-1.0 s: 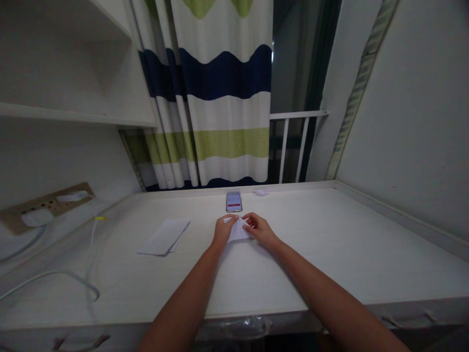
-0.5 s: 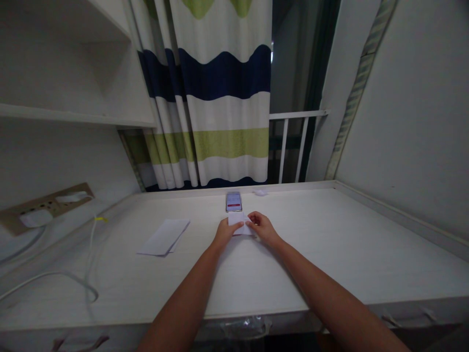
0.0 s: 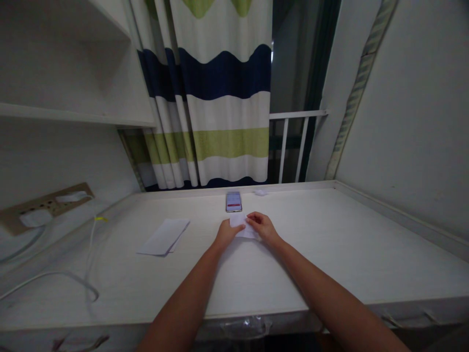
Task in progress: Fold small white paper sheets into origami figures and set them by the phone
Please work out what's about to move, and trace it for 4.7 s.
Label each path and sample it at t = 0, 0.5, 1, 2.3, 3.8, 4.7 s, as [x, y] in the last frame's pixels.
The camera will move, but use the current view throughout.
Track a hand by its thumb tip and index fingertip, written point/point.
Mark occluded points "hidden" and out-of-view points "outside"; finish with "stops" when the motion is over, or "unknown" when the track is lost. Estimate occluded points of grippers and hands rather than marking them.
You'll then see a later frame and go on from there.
folded white origami paper: [244, 228] [245, 228] [246, 228] [246, 230] [240, 222] [238, 220]

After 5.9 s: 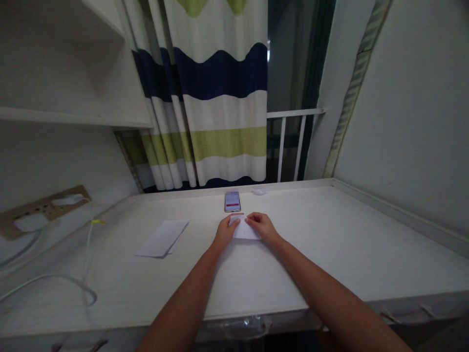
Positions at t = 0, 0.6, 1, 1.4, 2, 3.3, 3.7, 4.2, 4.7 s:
folded white origami paper: [245, 229] [244, 230] [245, 231] [245, 230] [243, 231] [247, 237] stops
left hand: [241, 220]/[242, 215] [234, 213]/[245, 216] [243, 218]/[247, 216] [235, 211]/[247, 217] [237, 216]/[247, 219] [250, 234]/[249, 239] [249, 230]/[247, 238] stops

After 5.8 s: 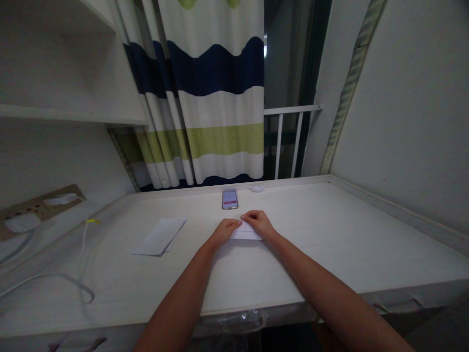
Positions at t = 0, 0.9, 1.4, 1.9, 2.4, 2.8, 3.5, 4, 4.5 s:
folded white origami paper: [245, 231] [245, 226] [245, 226] [246, 228] [236, 214] stops
left hand: [243, 222]/[241, 232] [242, 219]/[244, 221] [241, 220]/[243, 216] [245, 228]/[248, 224] [233, 214]/[234, 211] [232, 214]/[233, 210] [232, 214]/[233, 211] [233, 215]/[234, 212] [239, 220]/[237, 214]
right hand: [241, 218]/[243, 223] [245, 213]/[246, 219] [244, 213]/[246, 218] [242, 216]/[242, 219] [245, 214]/[243, 209] stops

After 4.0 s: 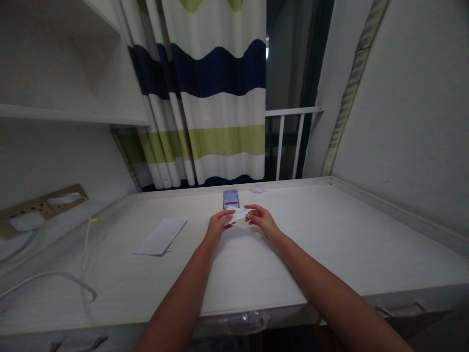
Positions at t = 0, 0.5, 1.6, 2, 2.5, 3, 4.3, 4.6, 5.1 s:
left hand: [235, 216]/[235, 212] [240, 220]/[238, 215] [241, 219]/[241, 220] [240, 221]/[243, 217] [236, 214]/[238, 216] [236, 213]/[238, 216] [240, 218]/[237, 206] [243, 222]/[241, 219] [243, 221]/[241, 221]
right hand: [246, 216]/[245, 208] [246, 215]/[244, 210] [243, 221]/[240, 219] [247, 216]/[244, 219] [247, 213]/[245, 217] [248, 212]/[247, 217] [245, 217]/[246, 210] [244, 219]/[244, 212] [242, 221]/[243, 219]

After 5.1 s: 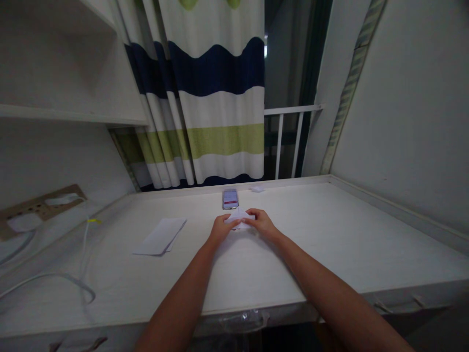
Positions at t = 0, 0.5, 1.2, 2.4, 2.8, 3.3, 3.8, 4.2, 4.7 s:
left hand: [242, 221]/[241, 220] [239, 216]/[239, 218] [237, 213]/[240, 216] [230, 213]/[235, 213] [237, 218]/[237, 212] [237, 217]/[236, 211] [236, 217]/[236, 209] [236, 216]/[237, 211] [236, 216]/[237, 215]
right hand: [242, 220]/[242, 219] [244, 215]/[245, 213] [246, 213]/[246, 211] [250, 210]/[248, 210] [246, 215]/[244, 211] [246, 215]/[245, 210] stops

